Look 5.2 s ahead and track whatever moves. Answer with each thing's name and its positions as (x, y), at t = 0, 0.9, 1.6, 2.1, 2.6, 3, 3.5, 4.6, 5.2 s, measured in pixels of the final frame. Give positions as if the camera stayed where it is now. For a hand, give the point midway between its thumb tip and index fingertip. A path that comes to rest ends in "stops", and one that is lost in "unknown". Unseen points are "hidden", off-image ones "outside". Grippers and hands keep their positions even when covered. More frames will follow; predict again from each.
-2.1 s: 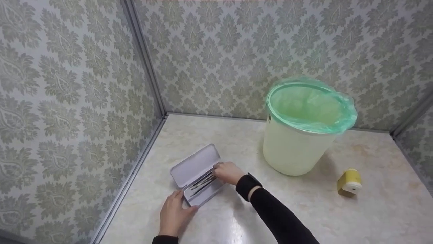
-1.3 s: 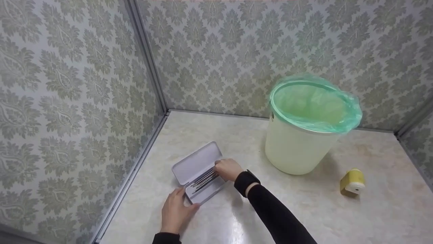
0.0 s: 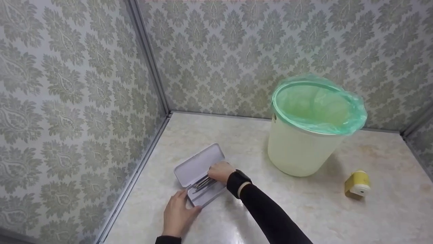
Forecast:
blue pencil: hidden hidden (214, 181) (236, 182) (253, 190) (259, 193) (259, 197) (264, 198) (264, 208)
left hand: (192, 197) (192, 197) (190, 196) (193, 194) (222, 188) (244, 188) (256, 195) (261, 198) (261, 206)
right hand: (213, 174) (215, 173) (224, 176) (239, 182) (252, 192) (259, 199) (257, 204) (267, 199) (270, 204)

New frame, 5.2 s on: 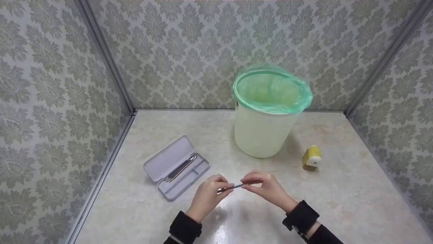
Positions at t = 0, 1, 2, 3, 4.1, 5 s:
blue pencil: (232, 188) (236, 188) (241, 186) stops
right hand: (238, 183) (248, 187) (253, 185) (294, 170) (310, 154) (311, 156)

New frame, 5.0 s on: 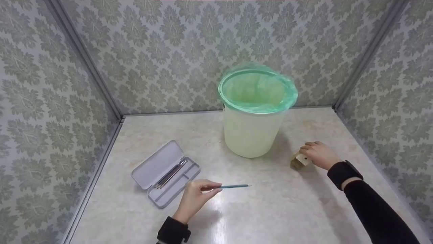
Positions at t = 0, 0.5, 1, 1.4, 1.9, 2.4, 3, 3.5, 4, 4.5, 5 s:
yellow hand-crank pencil sharpener: (301, 160) (294, 171) (277, 188) (264, 194) (255, 193) (257, 191) (260, 191) stops
right hand: (301, 153) (297, 170) (277, 186) (266, 191) (254, 192) (250, 192) (253, 187) (258, 186) stops

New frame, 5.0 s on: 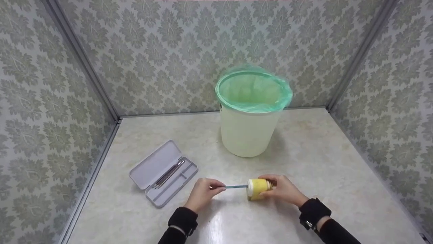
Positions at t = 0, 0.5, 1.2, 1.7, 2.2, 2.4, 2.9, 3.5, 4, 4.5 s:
blue pencil: (233, 186) (235, 187) (237, 187) (236, 187) (236, 187) (239, 187) (241, 187) (242, 187) hidden hidden
left hand: (222, 186) (226, 186) (230, 186) (230, 187) (237, 184) (243, 184) (245, 184) stops

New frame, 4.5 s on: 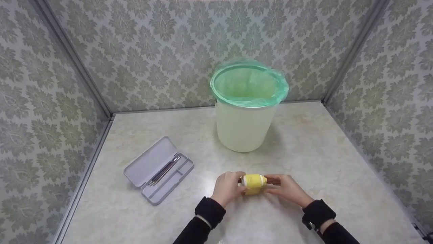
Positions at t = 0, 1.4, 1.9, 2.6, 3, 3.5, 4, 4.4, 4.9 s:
right hand: (259, 182) (259, 186) (259, 187) (259, 190) (265, 191) (265, 183) (265, 178) (264, 171) (261, 167)

